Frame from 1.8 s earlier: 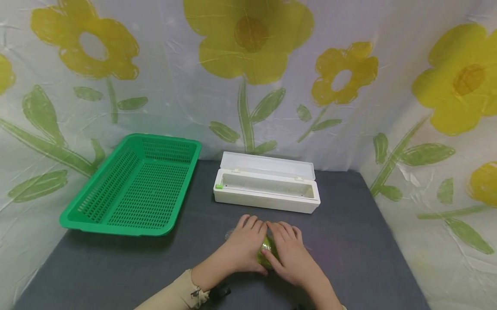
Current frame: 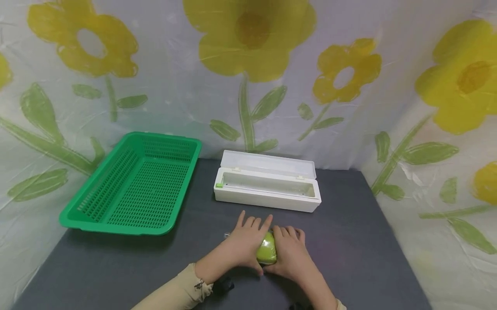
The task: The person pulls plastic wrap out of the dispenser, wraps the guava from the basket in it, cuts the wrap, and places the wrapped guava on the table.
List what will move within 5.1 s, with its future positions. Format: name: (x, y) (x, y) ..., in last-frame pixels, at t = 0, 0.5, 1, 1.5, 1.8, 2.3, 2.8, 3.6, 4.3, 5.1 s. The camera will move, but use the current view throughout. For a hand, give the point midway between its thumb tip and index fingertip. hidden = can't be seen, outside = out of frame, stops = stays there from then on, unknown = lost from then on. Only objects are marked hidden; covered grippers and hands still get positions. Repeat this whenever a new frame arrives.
green guava in plastic wrap: (265, 248) (265, 246) (265, 241) (262, 245) (258, 243) (256, 244) (254, 245) (252, 246) stops
left hand: (262, 244) (258, 247) (260, 238) (256, 231) (247, 221) (251, 228) (254, 227) (251, 227) (251, 224) (252, 217)
right hand: (261, 249) (261, 248) (260, 241) (265, 237) (262, 243) (261, 238) (254, 231) (252, 231) (250, 229) (253, 224)

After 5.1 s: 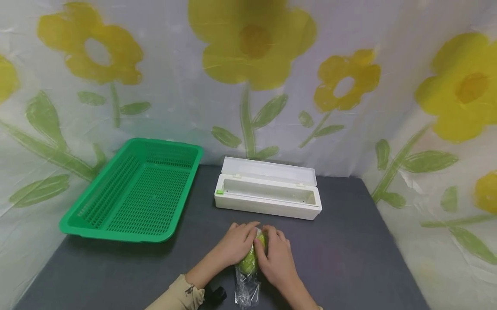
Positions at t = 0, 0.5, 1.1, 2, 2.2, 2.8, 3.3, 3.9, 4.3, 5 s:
left hand: (253, 224) (252, 229) (249, 231) (253, 226) (252, 227) (252, 230) (253, 231) (255, 234) (252, 230) (252, 229)

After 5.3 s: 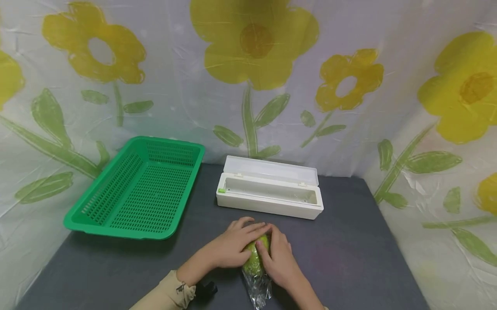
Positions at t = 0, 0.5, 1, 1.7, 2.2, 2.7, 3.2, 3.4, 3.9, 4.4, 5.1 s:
green guava in plastic wrap: (256, 254) (255, 248) (254, 247) (253, 245) (253, 245) (252, 244) (251, 244) (252, 244) (251, 245) stops
left hand: (256, 235) (253, 240) (244, 236) (248, 242) (253, 236) (256, 240) (257, 239) (256, 238) (255, 242) stops
right hand: (258, 231) (259, 248) (263, 242) (263, 227) (257, 227) (256, 226) (255, 223) (254, 222) (253, 226) (253, 227) (252, 223)

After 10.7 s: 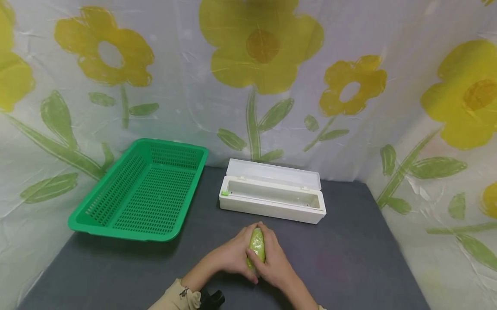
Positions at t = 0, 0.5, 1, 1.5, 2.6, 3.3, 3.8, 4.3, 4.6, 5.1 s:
right hand: (249, 235) (246, 245) (248, 241) (250, 247) (254, 248) (257, 250) (249, 247) stops

